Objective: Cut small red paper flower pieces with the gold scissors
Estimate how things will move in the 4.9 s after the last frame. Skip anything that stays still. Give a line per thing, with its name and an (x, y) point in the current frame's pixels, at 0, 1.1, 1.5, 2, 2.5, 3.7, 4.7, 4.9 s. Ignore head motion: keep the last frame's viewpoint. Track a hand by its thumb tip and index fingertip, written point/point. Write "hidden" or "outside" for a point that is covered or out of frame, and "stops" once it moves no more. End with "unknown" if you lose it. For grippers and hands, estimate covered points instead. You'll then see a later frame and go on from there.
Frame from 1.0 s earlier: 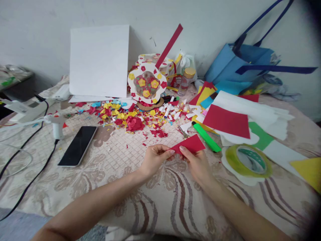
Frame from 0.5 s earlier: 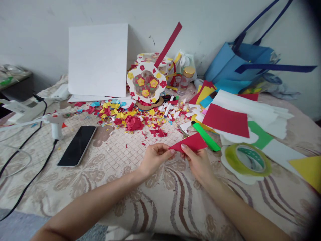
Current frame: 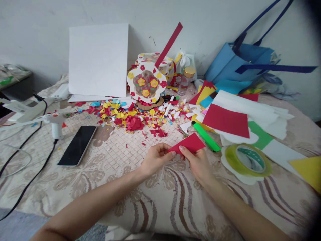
small folded red paper: (188, 145) (180, 142) (178, 141) (181, 139) (170, 137) (168, 130) (169, 132) (174, 137)
gold scissors: (183, 132) (183, 132) (183, 132) (183, 132) (187, 138) (179, 139) (199, 136) (198, 138)
left hand: (177, 152)/(173, 153) (171, 146)/(166, 149) (175, 151)/(170, 153) (171, 147)/(175, 151) (166, 139)/(161, 142) (163, 135)/(158, 137) (163, 136)/(159, 135) (168, 140)/(162, 140)
right hand: (180, 147)/(181, 152) (177, 149)/(175, 153) (176, 148)/(178, 154) (181, 143)/(181, 152) (184, 143)/(186, 142) (177, 142)/(182, 144) (186, 144)/(187, 142) (181, 148)/(185, 141)

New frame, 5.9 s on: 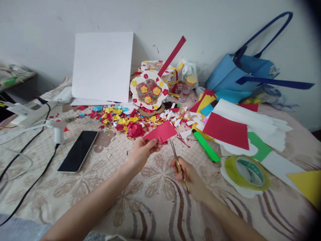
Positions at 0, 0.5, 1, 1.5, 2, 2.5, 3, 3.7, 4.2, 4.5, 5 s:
small folded red paper: (161, 133) (168, 140) (168, 141) (169, 144) (168, 141) (177, 152) (167, 139) (169, 144) stops
gold scissors: (178, 164) (176, 166) (175, 166) (175, 167) (193, 155) (196, 156) (188, 161) (175, 168) stops
left hand: (159, 140)/(159, 142) (165, 148)/(165, 148) (167, 150)/(166, 151) (167, 152)/(167, 151) (167, 150)/(166, 148) (173, 156)/(169, 158) (161, 142)/(156, 144) (164, 145)/(157, 147) stops
right hand: (173, 174)/(173, 169) (172, 175)/(172, 174) (175, 173)/(171, 174) (176, 175)/(170, 174) (179, 165)/(180, 161) (178, 160)/(181, 152) unknown

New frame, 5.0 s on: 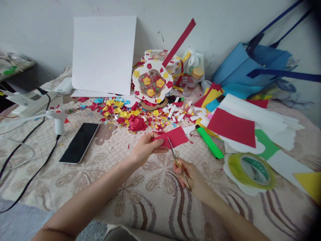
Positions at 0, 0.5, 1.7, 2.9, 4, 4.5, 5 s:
small folded red paper: (170, 139) (170, 141) (167, 147) (175, 157) (178, 150) (177, 154) (176, 157)
gold scissors: (177, 161) (177, 162) (178, 159) (193, 142) stops
red paper offcut: hidden hidden (180, 143) (171, 143) stops
left hand: (166, 140)/(160, 141) (167, 142)/(161, 143) (171, 146)/(166, 148) (173, 159)/(172, 153) (177, 155)/(176, 156) (178, 158)/(171, 154) (177, 156)/(171, 150)
right hand: (173, 167)/(177, 174) (175, 167)/(177, 176) (175, 162)/(176, 170) (182, 154)/(183, 156) (184, 155)/(186, 158) (181, 157)/(186, 160) (180, 157)/(185, 161)

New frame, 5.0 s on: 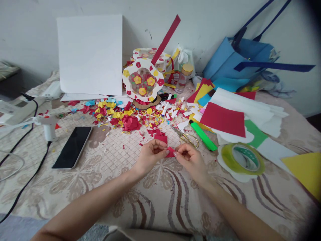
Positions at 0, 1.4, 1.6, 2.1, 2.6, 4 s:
left hand: (171, 151)/(165, 147) (169, 150)/(164, 146) (167, 148)/(162, 144) (172, 154)/(168, 150) (173, 154)/(169, 156) (170, 148)/(168, 159)
right hand: (175, 153)/(179, 156) (174, 153)/(174, 161) (175, 154)/(177, 161) (173, 155)/(174, 157) (176, 151)/(178, 155) (182, 148)/(176, 149)

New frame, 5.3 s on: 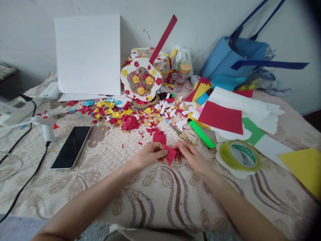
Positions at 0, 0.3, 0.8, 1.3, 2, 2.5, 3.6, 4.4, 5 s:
small folded red paper: (170, 154) (169, 153) (169, 153) (172, 151) (170, 143) (169, 150) (169, 152) stops
left hand: (171, 152)/(166, 155) (171, 151)/(167, 154) (169, 150)/(168, 153) (163, 154)/(167, 148) (168, 149)/(166, 148) (171, 151)/(167, 152) (171, 152)/(170, 153) (172, 151)/(169, 154) (171, 150)/(168, 155)
right hand: (177, 144)/(175, 153) (172, 150)/(173, 154) (173, 151)/(176, 154) (179, 148)/(176, 147) (176, 147)/(177, 148) (172, 151)/(171, 150) stops

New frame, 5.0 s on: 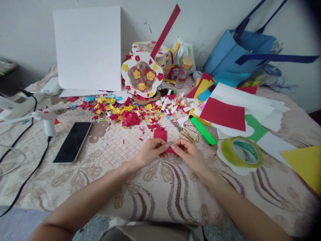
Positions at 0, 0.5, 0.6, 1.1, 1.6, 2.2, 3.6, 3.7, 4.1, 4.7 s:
right hand: (171, 146)/(174, 151) (172, 146)/(173, 151) (172, 146)/(172, 151) (175, 144)/(176, 150) (176, 149)/(172, 139) (178, 146)/(175, 147) (178, 147)/(173, 144) (179, 146)/(174, 141) (177, 146)/(177, 149) (188, 138)/(191, 135)

